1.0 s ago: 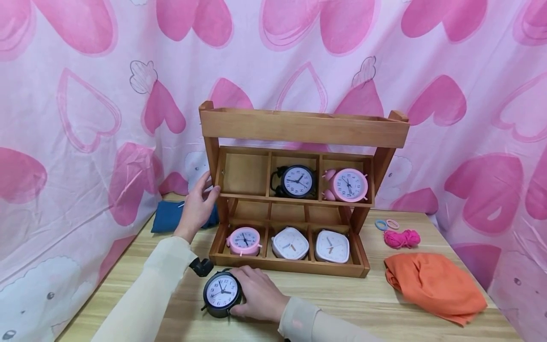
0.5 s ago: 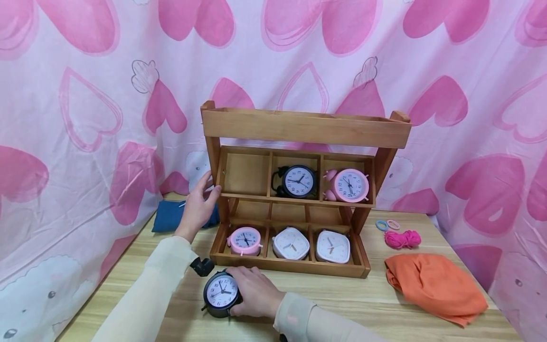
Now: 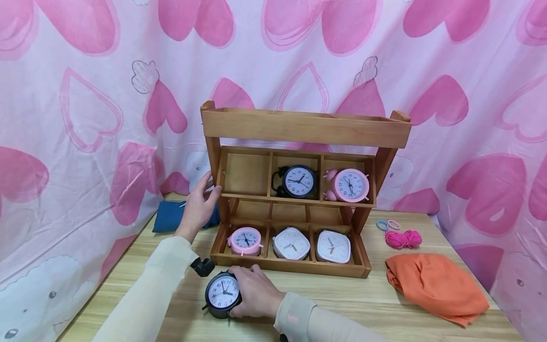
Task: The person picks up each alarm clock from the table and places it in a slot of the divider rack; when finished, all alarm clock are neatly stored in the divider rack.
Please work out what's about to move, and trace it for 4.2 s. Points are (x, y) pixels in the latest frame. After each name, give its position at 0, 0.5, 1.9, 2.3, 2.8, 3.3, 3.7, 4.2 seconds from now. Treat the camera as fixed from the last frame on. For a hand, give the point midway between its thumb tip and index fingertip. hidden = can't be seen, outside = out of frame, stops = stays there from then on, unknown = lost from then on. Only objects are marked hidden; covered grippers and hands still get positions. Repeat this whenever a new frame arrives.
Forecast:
black round alarm clock: (223, 294) (230, 293) (268, 238) (262, 220) (255, 198) (249, 181) (244, 173) (242, 173)
right hand: (227, 297) (235, 296) (273, 241) (266, 221) (261, 200) (254, 182) (250, 174) (246, 173)

